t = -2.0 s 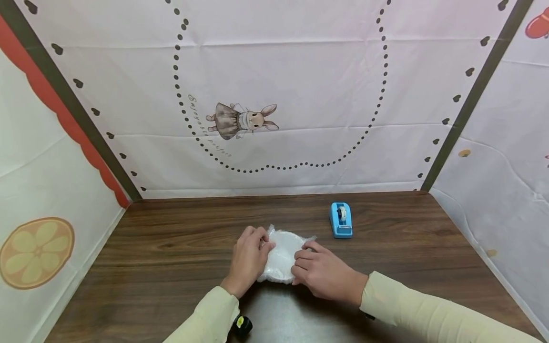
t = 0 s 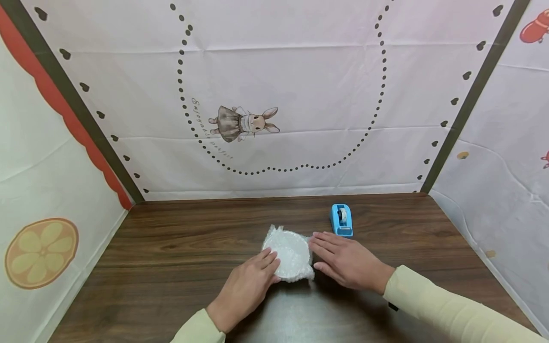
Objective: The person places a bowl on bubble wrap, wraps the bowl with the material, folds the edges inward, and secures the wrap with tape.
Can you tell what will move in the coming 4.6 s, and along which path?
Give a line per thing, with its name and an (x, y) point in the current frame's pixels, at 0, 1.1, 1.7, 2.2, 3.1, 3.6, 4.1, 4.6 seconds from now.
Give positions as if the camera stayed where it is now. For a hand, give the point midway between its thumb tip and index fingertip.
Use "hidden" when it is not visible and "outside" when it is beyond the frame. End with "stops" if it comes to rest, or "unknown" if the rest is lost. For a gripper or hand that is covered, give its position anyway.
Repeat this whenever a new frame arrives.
strip of clear tape: hidden hidden hidden hidden (348, 227) (349, 235) (346, 241) (319, 234)
right hand: (301, 252) (333, 223) (335, 224) (337, 223) (342, 232) (342, 240) (338, 246) (314, 237)

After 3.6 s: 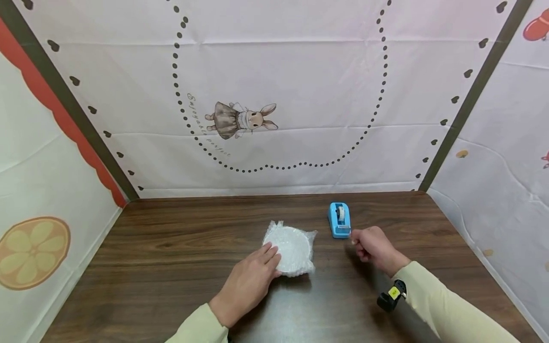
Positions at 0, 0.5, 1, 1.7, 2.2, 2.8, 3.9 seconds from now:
strip of clear tape: (347, 234) (344, 240) (317, 233) (276, 228) (274, 234) (275, 235) hidden
right hand: (340, 240) (337, 245) (312, 237) (269, 229) (267, 233) (269, 234) unknown

